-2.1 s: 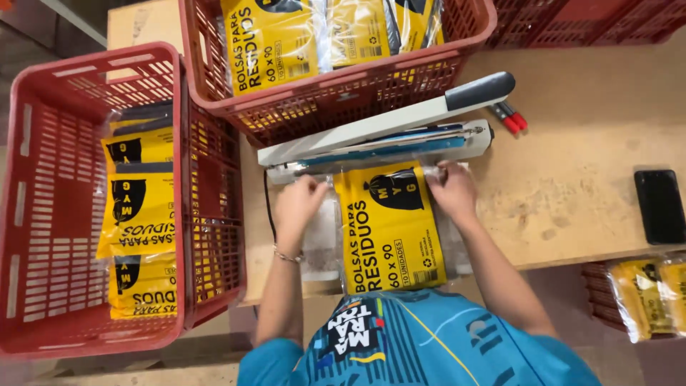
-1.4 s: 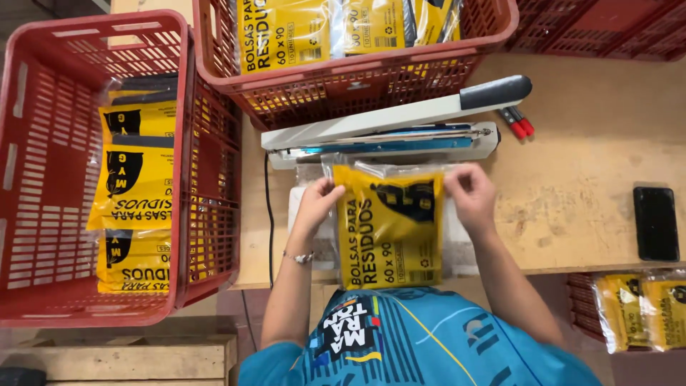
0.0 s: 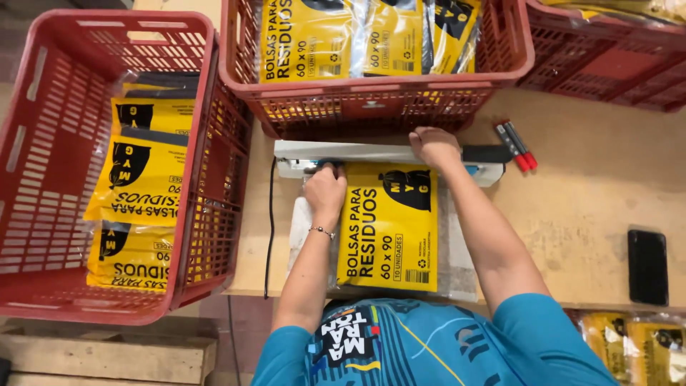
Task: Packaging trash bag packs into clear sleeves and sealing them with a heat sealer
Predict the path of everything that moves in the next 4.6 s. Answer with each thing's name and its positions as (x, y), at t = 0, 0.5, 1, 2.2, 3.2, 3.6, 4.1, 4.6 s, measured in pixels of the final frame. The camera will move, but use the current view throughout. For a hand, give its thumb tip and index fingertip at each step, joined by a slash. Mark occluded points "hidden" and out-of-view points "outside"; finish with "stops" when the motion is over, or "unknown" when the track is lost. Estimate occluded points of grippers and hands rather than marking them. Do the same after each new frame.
heat sealer lever with black handle: (394, 152) (395, 155) (381, 149) (466, 148) stops
yellow trash bag pack: (388, 225) (393, 224) (393, 224) (392, 221) (407, 20) (417, 40) stops
yellow trash bag pack: (145, 180) (145, 180) (148, 178) (99, 142) (190, 239) (360, 214) (386, 230) (386, 220)
left hand: (340, 170)/(334, 179) (237, 167)/(231, 183) (121, 201)/(115, 216) (82, 145)/(68, 151) (166, 279)/(139, 324) (325, 218)/(325, 211) (336, 191)/(326, 185) (331, 181)/(329, 177)
right hand: (410, 135)/(419, 141) (413, 136)/(423, 141) (410, 132)/(414, 135) (410, 213)/(451, 204) outside (408, 203)/(411, 182) (437, 184)/(439, 183) (438, 166)/(444, 165)

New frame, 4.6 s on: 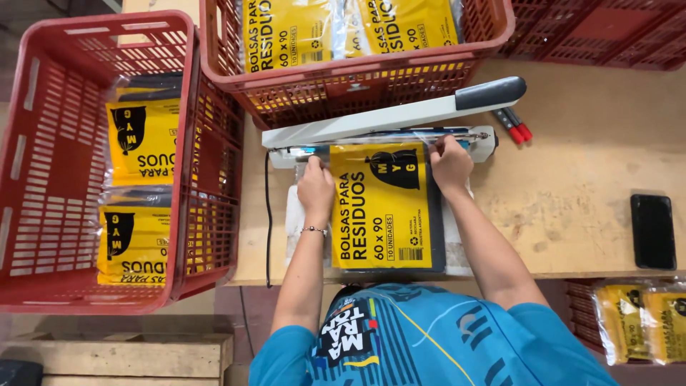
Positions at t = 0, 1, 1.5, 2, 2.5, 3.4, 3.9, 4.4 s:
heat sealer lever with black handle: (397, 114) (374, 136) (375, 131) (380, 132) (381, 114) (399, 112) stops
yellow trash bag pack: (383, 206) (383, 207) (383, 207) (383, 207) (383, 207) (371, 208) (373, 88) (335, 24)
left hand: (325, 170)/(322, 167) (320, 176)/(315, 178) (124, 202)/(136, 195) (116, 212)/(120, 195) (119, 230)/(120, 208) (112, 203)/(80, 191) (125, 222)/(110, 240) (119, 194)/(128, 182)
right hand: (431, 147)/(438, 146) (389, 119)/(401, 124) (391, 115)/(402, 121) (396, 114)/(406, 119) (392, 112)/(395, 119) (390, 203)/(405, 197) (395, 129)/(402, 114) (366, 7)/(375, 17)

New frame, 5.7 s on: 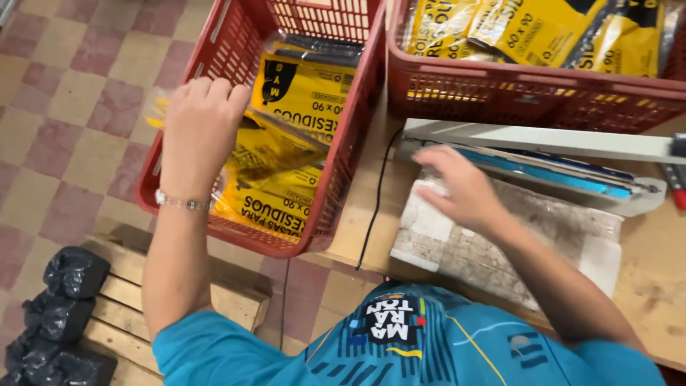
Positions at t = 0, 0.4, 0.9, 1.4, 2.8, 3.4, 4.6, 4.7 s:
heat sealer lever with black handle: (563, 140) (563, 140) (563, 140) (563, 140) (563, 140) (563, 140) (520, 163) (519, 162)
yellow trash bag pack: (257, 145) (303, 129) (470, 246) (456, 233) (477, 242) (475, 234) (484, 239) (484, 239)
yellow trash bag pack: hidden (323, 123) (526, 251) (518, 257) (473, 309) stops
left hand: (236, 102)/(234, 104) (550, 323)/(566, 304) (532, 197)/(533, 187) (447, 216)/(423, 197) (451, 170)/(447, 167) (452, 161)/(445, 169) (464, 204)/(451, 207) (463, 203)/(451, 208)
right hand: (415, 189)/(417, 161) (410, 212)/(437, 170) (523, 270)/(533, 259) (539, 221)/(569, 209) (577, 198)/(587, 197) (575, 177)/(579, 180) (534, 153)/(550, 155) (532, 152)/(549, 155)

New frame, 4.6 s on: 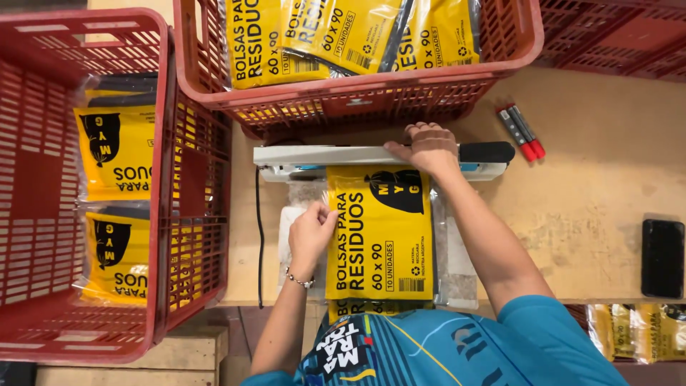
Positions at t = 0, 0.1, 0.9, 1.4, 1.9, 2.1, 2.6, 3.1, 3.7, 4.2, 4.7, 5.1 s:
heat sealer lever with black handle: (384, 154) (384, 154) (384, 156) (393, 153) (404, 138) (404, 138) (404, 138) (404, 138) (404, 138) (404, 138) (385, 155) (391, 156)
yellow trash bag pack: (379, 232) (379, 233) (381, 233) (381, 226) (359, 231) (307, 108) (295, 46) stops
yellow trash bag pack: (375, 308) (375, 308) (375, 308) (375, 308) (375, 308) (380, 252) (378, 250) (380, 243) (384, 231) (381, 228) (380, 233) (379, 234)
left hand: (339, 214)/(330, 219) (337, 213)/(329, 221) (359, 217)/(336, 212) (355, 221)/(339, 214) (332, 248)/(321, 260) (252, 129)/(237, 123) (306, 173)/(292, 177) (321, 191)/(317, 193) (324, 185)/(319, 179) (316, 186)/(314, 176) (320, 178)/(314, 178) (208, 214)/(206, 227)
right hand: (389, 145)/(408, 140) (387, 145)/(408, 140) (388, 146)/(410, 141) (399, 132)/(407, 132) (437, 213)/(435, 215) (433, 236)/(431, 236) (438, 213)/(449, 204) (434, 180)/(443, 182) (443, 167)/(449, 162) (416, 121)/(418, 131) (389, 137)/(403, 136) (392, 137)/(406, 136)

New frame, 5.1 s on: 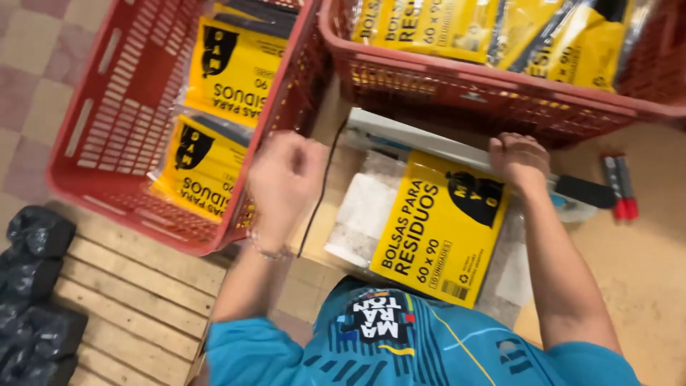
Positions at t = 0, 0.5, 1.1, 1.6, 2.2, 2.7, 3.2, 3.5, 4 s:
heat sealer lever with black handle: (478, 158) (479, 154) (514, 153) stops
yellow trash bag pack: (442, 228) (442, 228) (442, 228) (436, 224) (437, 218) (397, 221) (560, 2) (545, 51) (545, 51)
yellow trash bag pack: (202, 169) (206, 167) (210, 164) (169, 145) (222, 273) (243, 283) (320, 311) (410, 253) (426, 240)
left hand: (320, 142)/(314, 154) (214, 143)/(225, 125) (186, 129)/(181, 122) (128, 119)/(115, 103) (180, 284)/(170, 263) (222, 293)/(220, 294) (356, 352)/(353, 347) (466, 259)/(495, 254) (393, 182)/(385, 182)
right hand: (489, 139)/(499, 143) (491, 136)/(498, 142) (516, 173)/(515, 188) (451, 229)/(484, 237) (466, 215)/(510, 216) (437, 228)/(449, 234) (633, 108)/(675, 103) (440, 270)/(452, 247) (502, 204)/(506, 202)

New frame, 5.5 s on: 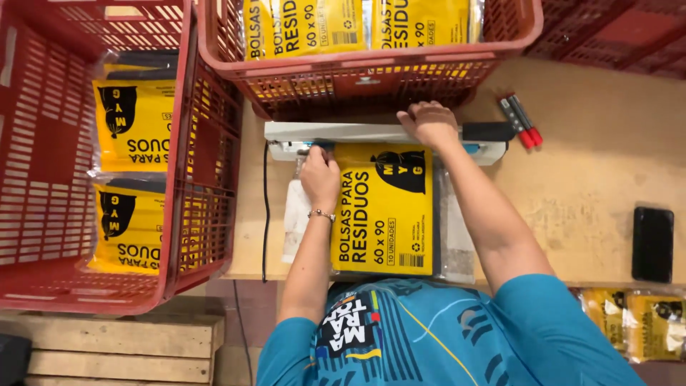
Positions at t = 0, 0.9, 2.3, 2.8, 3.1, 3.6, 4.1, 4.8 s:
heat sealer lever with black handle: (390, 132) (402, 132) (412, 116) stops
yellow trash bag pack: (384, 209) (390, 205) (382, 206) (357, 222) (380, 74) (412, 36) stops
yellow trash bag pack: (129, 228) (137, 228) hidden (200, 323) (248, 340) (357, 245) (383, 222) (385, 205)
left hand: (330, 157)/(325, 158) (134, 201)/(143, 190) unknown
right hand: (400, 113)/(414, 119) (407, 113)/(415, 115) (398, 194)/(426, 186) (390, 205)/(393, 201) (436, 84)/(456, 79) (375, 236)/(377, 215) (433, 166)/(433, 162) (434, 144)/(436, 141)

